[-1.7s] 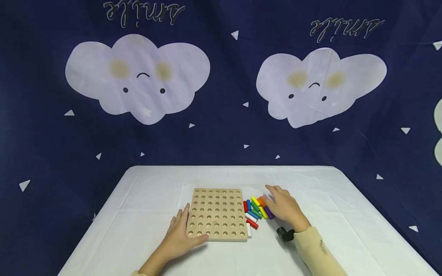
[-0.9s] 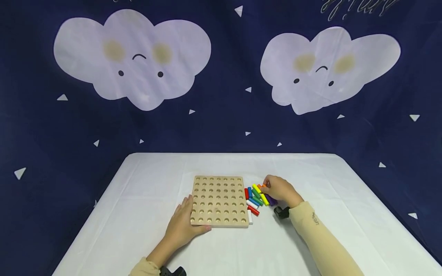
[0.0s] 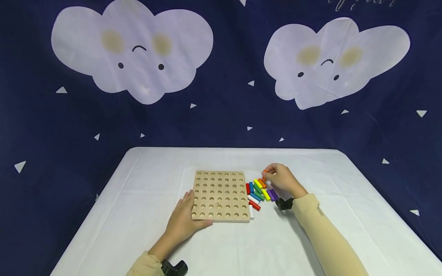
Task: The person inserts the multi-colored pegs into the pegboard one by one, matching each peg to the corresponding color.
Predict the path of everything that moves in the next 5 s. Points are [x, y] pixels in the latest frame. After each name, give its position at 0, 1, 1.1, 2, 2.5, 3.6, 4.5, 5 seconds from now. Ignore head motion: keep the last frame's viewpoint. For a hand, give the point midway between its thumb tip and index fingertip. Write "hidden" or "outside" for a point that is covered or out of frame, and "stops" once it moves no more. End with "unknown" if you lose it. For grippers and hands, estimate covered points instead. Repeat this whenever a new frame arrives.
orange peg: [264, 179] [234, 169] stops
orange peg: [262, 183] hidden hidden [262, 181] [260, 177] [243, 166] [242, 168] [240, 170]
right hand: [264, 175] [233, 171] [233, 171] [262, 181] [260, 179] [242, 169] [240, 172] [246, 167]

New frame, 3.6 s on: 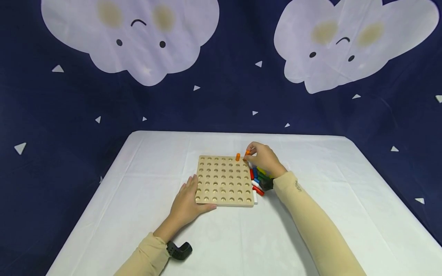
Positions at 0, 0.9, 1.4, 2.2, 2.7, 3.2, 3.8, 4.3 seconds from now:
yellow peg: [262, 170] [262, 170] [262, 170] [260, 168] [260, 165] [259, 158] [251, 157] [241, 158]
right hand: [247, 156] [245, 159] [251, 155] [260, 170] [260, 168] [259, 161] [251, 159] [241, 160]

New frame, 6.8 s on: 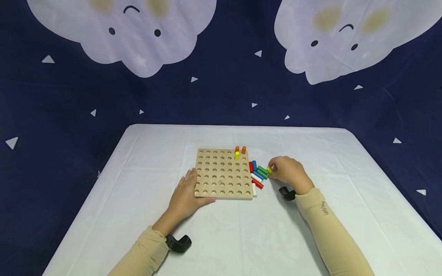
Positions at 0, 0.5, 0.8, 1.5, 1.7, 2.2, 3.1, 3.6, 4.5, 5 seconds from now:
yellow peg: [270, 171] [269, 170] [269, 169] [269, 160] [267, 158] [257, 156] [245, 155] stops
right hand: [270, 173] [270, 173] [269, 171] [269, 162] [268, 160] [258, 157] [245, 157] [251, 156] [263, 167] [263, 167]

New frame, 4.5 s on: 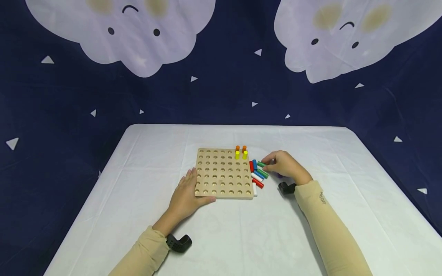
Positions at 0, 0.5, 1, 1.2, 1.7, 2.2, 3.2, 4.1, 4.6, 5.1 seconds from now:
green peg: [262, 165] [263, 165] [263, 164] [262, 160] [252, 156] [239, 159] stops
right hand: [263, 167] [263, 167] [263, 166] [261, 163] [251, 159] [239, 161] [236, 164] [238, 162] [254, 164] [263, 174]

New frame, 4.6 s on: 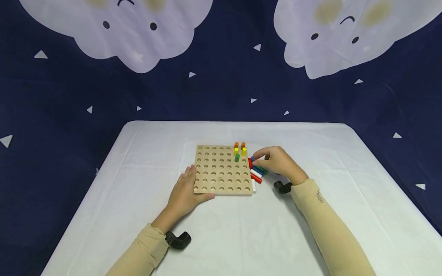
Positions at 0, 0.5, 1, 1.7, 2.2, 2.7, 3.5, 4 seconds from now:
green peg: [262, 169] [262, 169] [262, 169] [262, 167] [261, 158] [251, 156] [246, 156] [245, 157]
right hand: [254, 161] [262, 171] [263, 171] [263, 170] [260, 162] [251, 158] [245, 159] [244, 160]

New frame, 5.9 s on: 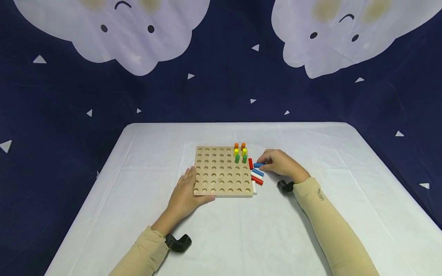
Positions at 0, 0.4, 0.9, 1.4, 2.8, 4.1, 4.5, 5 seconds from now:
blue peg: [259, 165] [258, 159] [256, 155] [250, 156] [238, 164] stops
right hand: [259, 167] [258, 162] [256, 158] [250, 159] [237, 168] [259, 172] stops

